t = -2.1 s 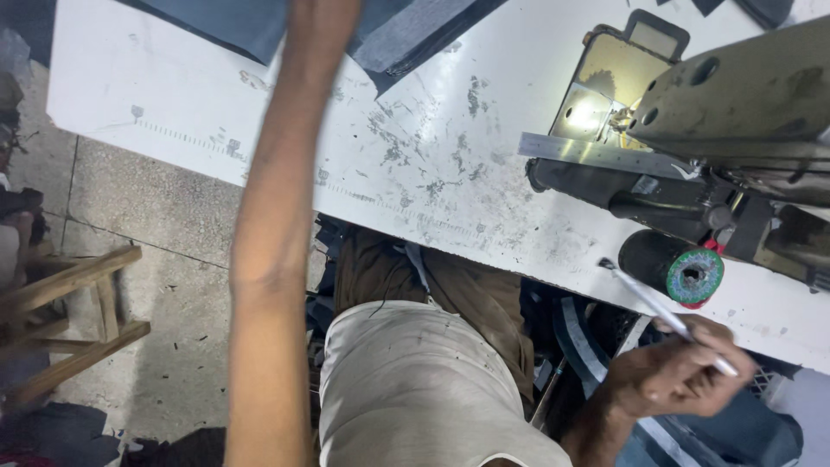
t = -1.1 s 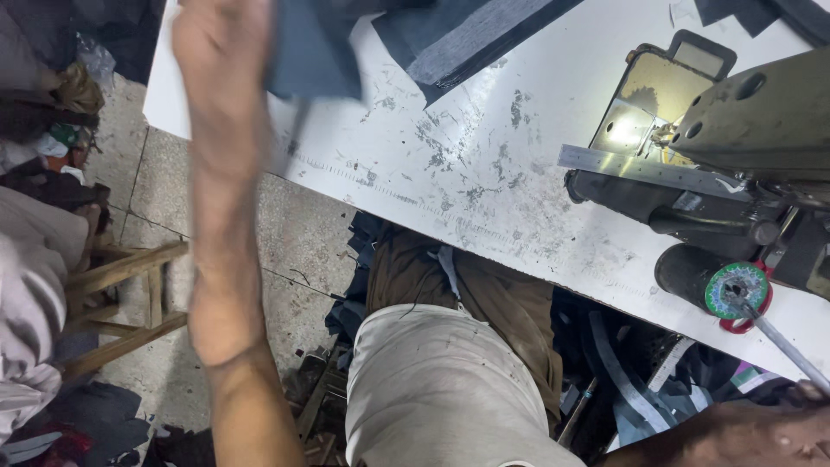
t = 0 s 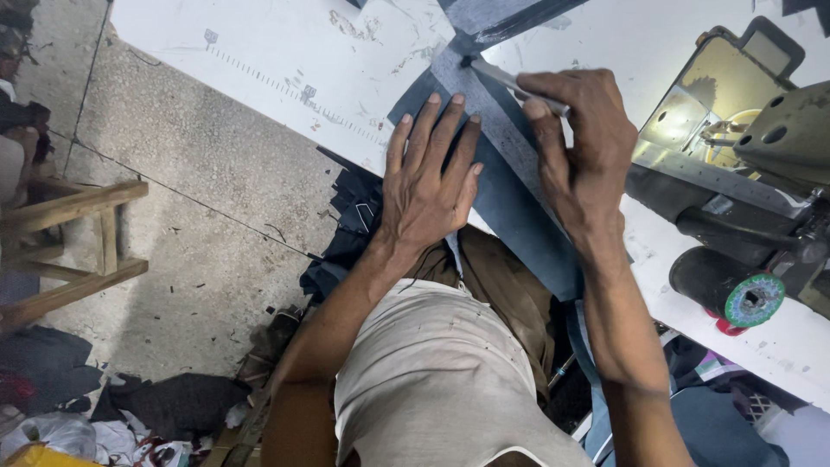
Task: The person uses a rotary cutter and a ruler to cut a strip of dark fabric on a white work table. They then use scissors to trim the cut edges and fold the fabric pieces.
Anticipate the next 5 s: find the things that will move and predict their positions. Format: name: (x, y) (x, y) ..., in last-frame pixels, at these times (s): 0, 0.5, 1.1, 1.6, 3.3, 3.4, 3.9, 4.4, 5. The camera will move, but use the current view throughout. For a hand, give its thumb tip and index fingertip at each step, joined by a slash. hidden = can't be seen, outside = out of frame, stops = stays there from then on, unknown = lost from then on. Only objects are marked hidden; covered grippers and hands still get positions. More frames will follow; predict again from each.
thin white-handled glue brush: (519, 87) (580, 170) (643, 267) (665, 292) hidden hidden hidden hidden hidden
blue fabric strip with gray stripe: (506, 162) (505, 170) (522, 170) (526, 170) outside stops
blue fabric strip with gray stripe and orange marking: (503, 13) (503, 13) (503, 13) (503, 13) hidden outside (615, 99) (562, 107) (547, 114)
dark pestle-shaped metal hammer: hidden hidden hidden hidden hidden hidden hidden (672, 260) (574, 214)
right hand: (535, 108)/(537, 99) (584, 173)/(591, 175) (644, 272)/(649, 267) (674, 290)/(669, 288) (814, 371)/(820, 381) (811, 370)/(822, 381) (806, 340)/outside (645, 231)/(660, 225) (542, 210)/(552, 228)

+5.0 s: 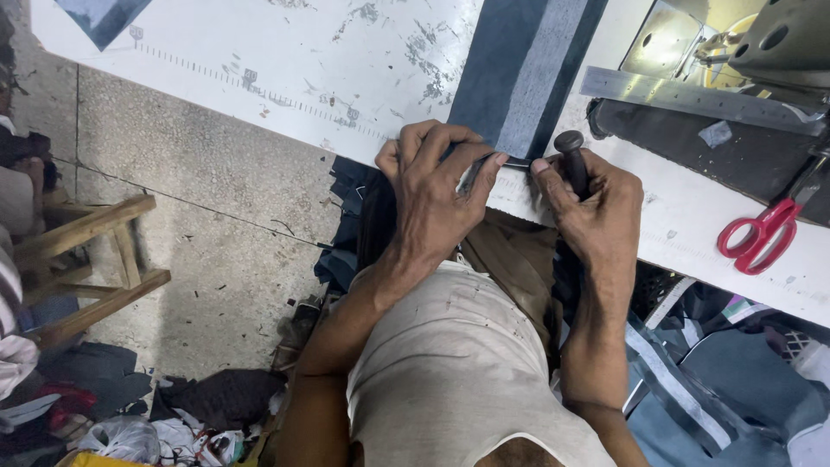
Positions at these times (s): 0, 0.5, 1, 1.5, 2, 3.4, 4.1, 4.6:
blue fabric strip with gray stripe and orange marking: (529, 58) (527, 68) (528, 74) (526, 74) (525, 73) (517, 55) (519, 48) (527, 41)
dark pestle-shaped metal hammer: (573, 166) (566, 171) (562, 171) (559, 164) (535, 193) (530, 180) (488, 169) (471, 149)
left hand: (502, 167)/(488, 157) (497, 172)/(485, 166) (496, 174)/(485, 170) (497, 176)/(486, 170) (495, 177)/(484, 169) (445, 154)/(438, 148) (439, 153)/(434, 143) (422, 132)/(420, 109)
right hand: (538, 167)/(551, 185) (532, 179)/(541, 181) (530, 185)/(540, 183) (526, 182)/(547, 184) (531, 196)/(538, 192) (514, 184)/(516, 177) (466, 166)/(471, 164) (461, 154)/(464, 150)

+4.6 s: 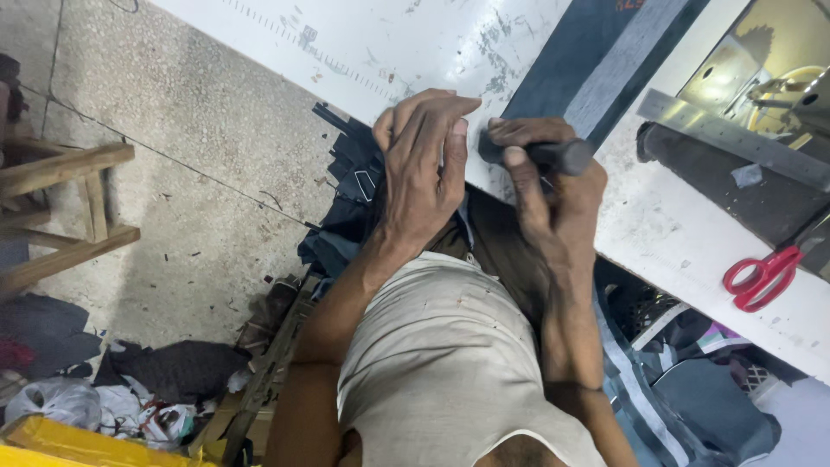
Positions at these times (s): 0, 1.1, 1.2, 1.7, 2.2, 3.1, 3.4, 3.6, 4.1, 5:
blue fabric strip with gray stripe and orange marking: (603, 54) (467, 92) (467, 88) (459, 94) (460, 90) (452, 89) (461, 91) (465, 86) (462, 91) (535, 104)
dark pestle-shaped metal hammer: (534, 152) (621, 252) (598, 243) (605, 204) (611, 192) (660, 239) (609, 205) (621, 200) (666, 227) (783, 307)
left hand: (473, 126)/(478, 103) (525, 212)/(541, 186) (533, 204)/(551, 188) (549, 190)/(540, 172) (549, 185)/(536, 178) (537, 183)/(533, 183) (531, 185)/(522, 167) (516, 171)/(507, 162) (516, 176)/(507, 166) (570, 196)/(563, 193)
right hand: (524, 155)/(526, 152) (590, 240)/(605, 222) (577, 234)/(588, 209) (575, 200)/(583, 201) (573, 195)/(579, 198) (653, 226)/(649, 224) (591, 203)/(597, 198) (617, 199)/(617, 197) (656, 224)/(653, 218) (779, 280)/(782, 274)

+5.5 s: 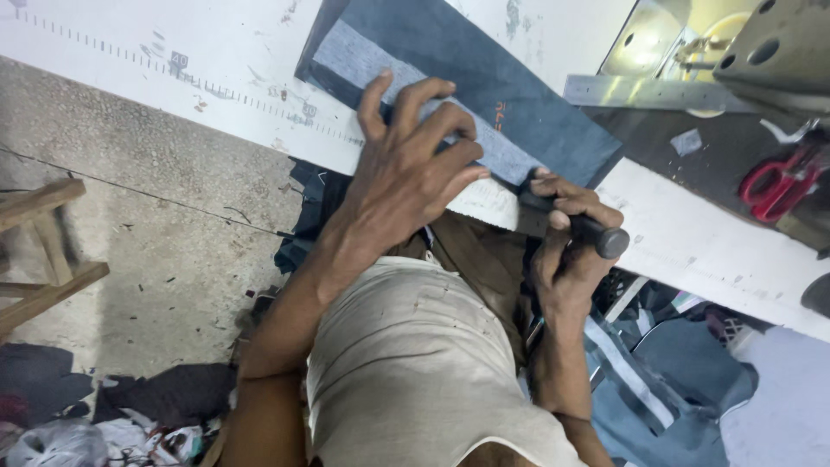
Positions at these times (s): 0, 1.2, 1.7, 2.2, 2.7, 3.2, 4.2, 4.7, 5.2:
blue fabric strip with gray stripe and orange marking: (460, 97) (481, 91) (474, 82) (467, 72) (449, 61) (441, 52) (448, 75) (460, 86) (464, 89)
dark pestle-shaped metal hammer: (576, 222) (570, 226) (508, 162) (508, 155) (465, 127) (412, 99) (397, 86) (404, 70) (389, 63)
left hand: (490, 175)/(480, 156) (443, 131)/(428, 121) (410, 114)/(395, 103) (407, 104)/(388, 95) (360, 72)/(349, 60) (362, 76)/(348, 59) (342, 59)/(333, 44) (340, 55)/(326, 45) (341, 46)/(330, 44)
right hand: (555, 207)/(565, 201) (552, 208)/(562, 199) (483, 159)/(493, 152) (460, 133)/(474, 130) (448, 127)/(457, 114) (404, 100)/(405, 93) (395, 86)/(396, 78) (378, 78)/(387, 74) (328, 39)/(325, 26)

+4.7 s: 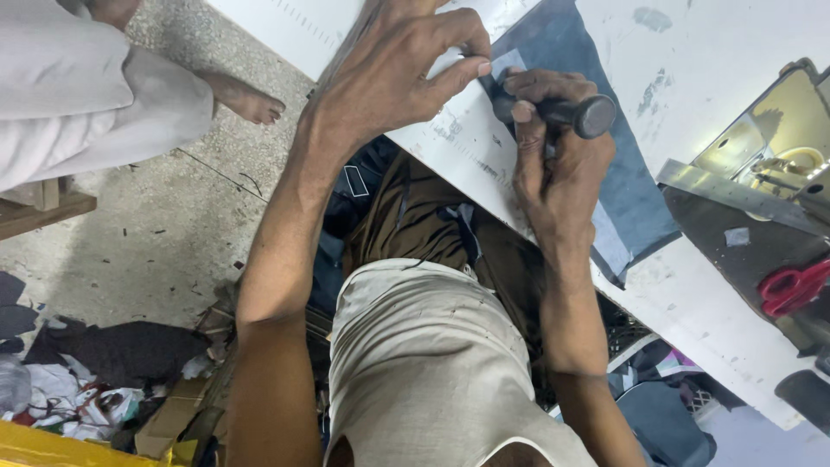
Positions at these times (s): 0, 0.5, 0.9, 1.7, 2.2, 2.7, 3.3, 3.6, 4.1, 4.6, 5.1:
blue fabric strip with gray stripe and orange marking: (584, 136) (584, 139) (607, 140) (523, 13) (493, 37) (496, 45) (497, 57) (495, 50) (483, 44) (481, 51) (485, 63)
dark pestle-shaped metal hammer: (552, 110) (581, 110) (547, 74) (794, 54) (790, 68) stops
left hand: (478, 72)/(467, 58) (483, 64)/(470, 59) (510, 41)/(500, 8) (519, 159)/(538, 138) (518, 222)/(519, 194) (545, 200)/(541, 179) (556, 198)/(556, 181) (556, 195)/(553, 181) (544, 197)/(541, 185) (545, 197)/(544, 162) (566, 153)/(553, 133)
right hand: (525, 109)/(529, 107) (524, 68)/(532, 58) (525, 81)/(526, 73) (735, 69)/(811, 49) (533, 230)/(573, 204) (557, 205)/(573, 191) (561, 200)/(576, 188) (560, 199)/(573, 185) (550, 199)/(558, 188) (551, 194)/(557, 188) (685, 140)/(777, 122)

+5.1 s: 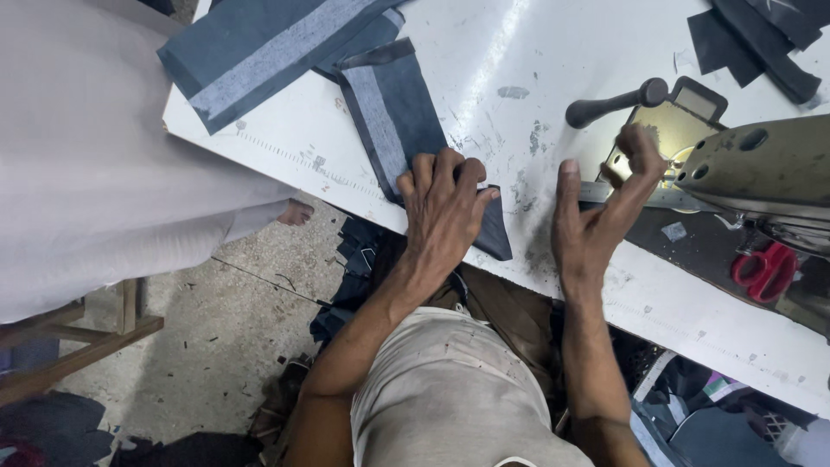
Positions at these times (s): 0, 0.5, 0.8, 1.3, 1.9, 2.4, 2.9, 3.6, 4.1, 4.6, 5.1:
blue fabric strip with gray stripe and orange marking: (415, 149) (420, 145) (422, 145) (430, 141) (436, 178) (430, 173) (428, 176) (430, 169) (424, 162) (428, 159) (443, 154)
dark pestle-shaped metal hammer: (616, 104) (552, 215) (530, 186) (545, 205) (587, 104) stops
red-handled scissors: (774, 263) (774, 263) (774, 263) (774, 263) (774, 263) (760, 248) (709, 325) (563, 272) (559, 268) (560, 275) (666, 323)
left hand: (495, 195)/(480, 183) (485, 207)/(486, 189) (480, 217)/(487, 189) (491, 210)/(478, 176) (505, 240)/(513, 227) (486, 257)/(456, 294) (478, 254)/(498, 261) (507, 224)/(514, 222) (499, 216)/(510, 216) (504, 223)/(515, 225) (514, 213)/(488, 165)
right hand: (566, 165)/(620, 137) (534, 191)/(536, 183) (528, 187)/(531, 177) (530, 183)/(532, 177) (631, 215)/(650, 200) (746, 272)/(764, 273) (676, 336)/(682, 350) (547, 299)/(590, 293) (548, 293)/(584, 288) (559, 301)/(580, 295) (639, 343)/(661, 349)

